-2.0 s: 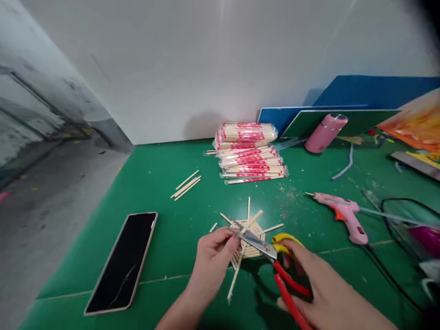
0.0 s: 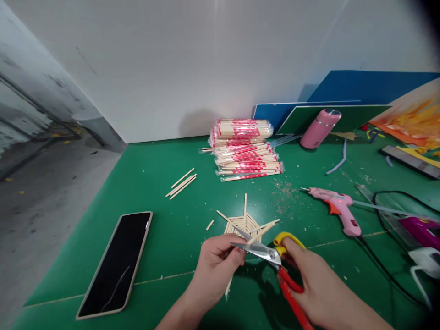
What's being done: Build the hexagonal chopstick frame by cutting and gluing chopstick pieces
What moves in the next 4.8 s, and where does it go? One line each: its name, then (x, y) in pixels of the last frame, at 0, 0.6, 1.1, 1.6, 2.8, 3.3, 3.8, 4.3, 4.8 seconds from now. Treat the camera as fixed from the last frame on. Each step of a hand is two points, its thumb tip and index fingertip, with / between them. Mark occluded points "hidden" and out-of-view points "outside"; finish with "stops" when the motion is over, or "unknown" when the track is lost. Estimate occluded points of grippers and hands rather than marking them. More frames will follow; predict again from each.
left hand: (248, 248)/(252, 255) (252, 250)/(254, 264) (251, 250)/(252, 259) (254, 252)/(257, 265) (254, 255)/(258, 266) (250, 249)/(257, 261) (257, 256)/(257, 269) (248, 250)/(256, 259) (255, 251)/(256, 264)
right hand: (284, 280)/(281, 268) (278, 284)/(282, 259) (282, 281)/(282, 272) (277, 287)/(282, 263) (281, 280)/(284, 271) (275, 284)/(281, 263) (283, 283)/(283, 272) (276, 285)/(282, 262) (278, 286)/(284, 269)

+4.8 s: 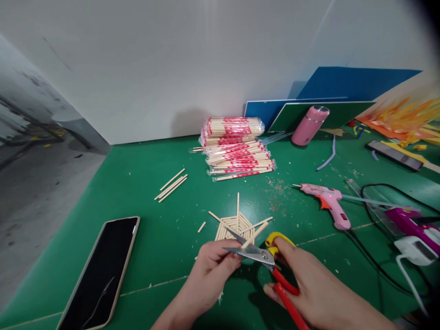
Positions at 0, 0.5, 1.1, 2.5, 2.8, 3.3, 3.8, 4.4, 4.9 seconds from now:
left hand: (246, 253)/(247, 266) (242, 250)/(249, 258) (248, 262)/(246, 275) (239, 253)/(247, 256) (239, 254)/(246, 263) (246, 261)/(245, 280) (244, 247)/(245, 256) (250, 261)/(242, 279) (243, 248)/(246, 255)
right hand: (270, 287)/(276, 269) (269, 285)/(276, 263) (274, 295)/(279, 264) (274, 283)/(276, 272) (269, 288)/(276, 263) (274, 291)/(281, 274) (268, 280)/(274, 262) (273, 292)/(277, 264) (270, 276)/(275, 263)

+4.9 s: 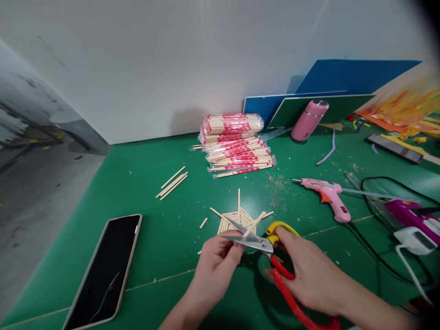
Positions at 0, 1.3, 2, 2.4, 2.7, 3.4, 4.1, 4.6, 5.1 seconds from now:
red and yellow scissors: (273, 250) (272, 249) (277, 262) (277, 260) (275, 253) (280, 264) (272, 239) (272, 234) (268, 236)
long wooden chopstick: (245, 236) (245, 235) (247, 251) (249, 247) (249, 238) (252, 255) (249, 221) (259, 208) (258, 210)
left hand: (245, 241)/(248, 248) (249, 242)/(244, 263) (251, 255)/(243, 281) (249, 252)/(250, 271) (251, 246)/(254, 256) (253, 258)/(249, 284) (260, 224)/(246, 209) (261, 232)/(256, 199) (255, 221)/(258, 204)
right hand: (272, 268)/(276, 255) (271, 273)/(274, 253) (278, 285)/(279, 265) (281, 280)/(280, 267) (274, 271)/(278, 260) (283, 288)/(282, 265) (271, 253)/(274, 240) (271, 244)/(271, 234) (268, 249)/(269, 234)

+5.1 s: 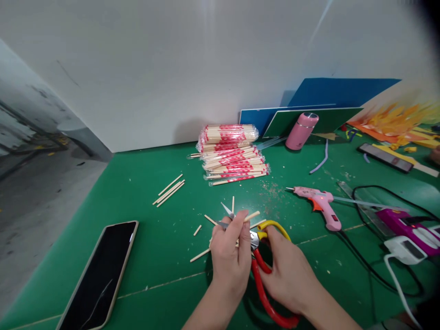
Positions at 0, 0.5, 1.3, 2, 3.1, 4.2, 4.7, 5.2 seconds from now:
red and yellow scissors: (260, 245) (259, 243) (280, 205) stops
long wooden chopstick: (247, 218) (247, 216) (168, 234) (178, 264) (186, 265) (168, 242) (176, 237) (183, 231)
short chopstick piece: hidden hidden (219, 222) (232, 262) (239, 256) (237, 258) (239, 264) (252, 280)
left hand: (245, 229)/(248, 212) (244, 226)/(247, 210) (210, 229)/(212, 230) (226, 271)/(219, 280) (226, 277)/(233, 264) (199, 229)/(203, 220) (200, 229)/(204, 226) (241, 289)/(246, 283)
right hand: (258, 257)/(259, 243) (259, 255)/(261, 248) (281, 217)/(282, 203) (244, 263)/(239, 263) (249, 256)/(247, 247) (251, 261)/(247, 258) (253, 260)/(251, 264) (268, 265)/(268, 270)

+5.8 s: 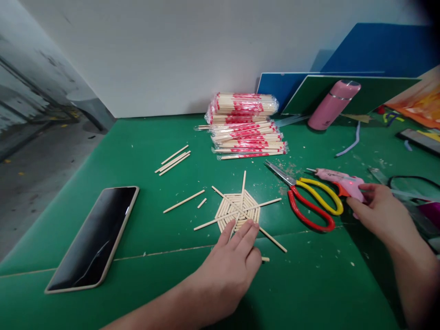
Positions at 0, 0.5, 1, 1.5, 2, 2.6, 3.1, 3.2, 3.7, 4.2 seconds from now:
pink hot glue gun: (347, 184) (389, 165) (318, 236) hidden hidden (303, 248) (297, 245) stops
short chopstick piece: (263, 259) (260, 288) (250, 277) (247, 270) stops
left hand: (246, 267)/(253, 260) (250, 289)/(253, 284) (240, 279)/(249, 272) (236, 272)/(245, 258) (239, 273)/(245, 263) (238, 275)/(244, 269) stops
right hand: (344, 197)/(356, 190) (383, 175)/(371, 170) (313, 267)/(303, 250) unknown

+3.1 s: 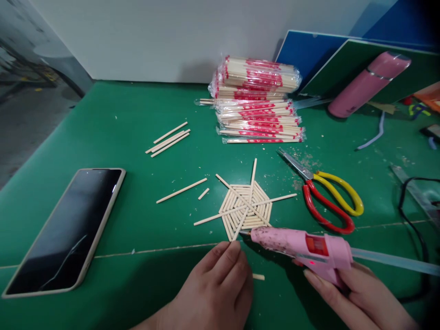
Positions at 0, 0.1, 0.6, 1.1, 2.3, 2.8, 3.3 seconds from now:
left hand: (248, 283)/(253, 271) (247, 283)/(252, 271) (248, 283)/(253, 272) (248, 283)/(254, 272) (248, 285)/(253, 272) (251, 284)/(256, 277) (249, 276)/(253, 281)
right hand: (307, 278)/(298, 265) (307, 277)/(297, 263) (308, 279)/(297, 261) (306, 278)/(293, 256) (314, 280)/(304, 263) stops

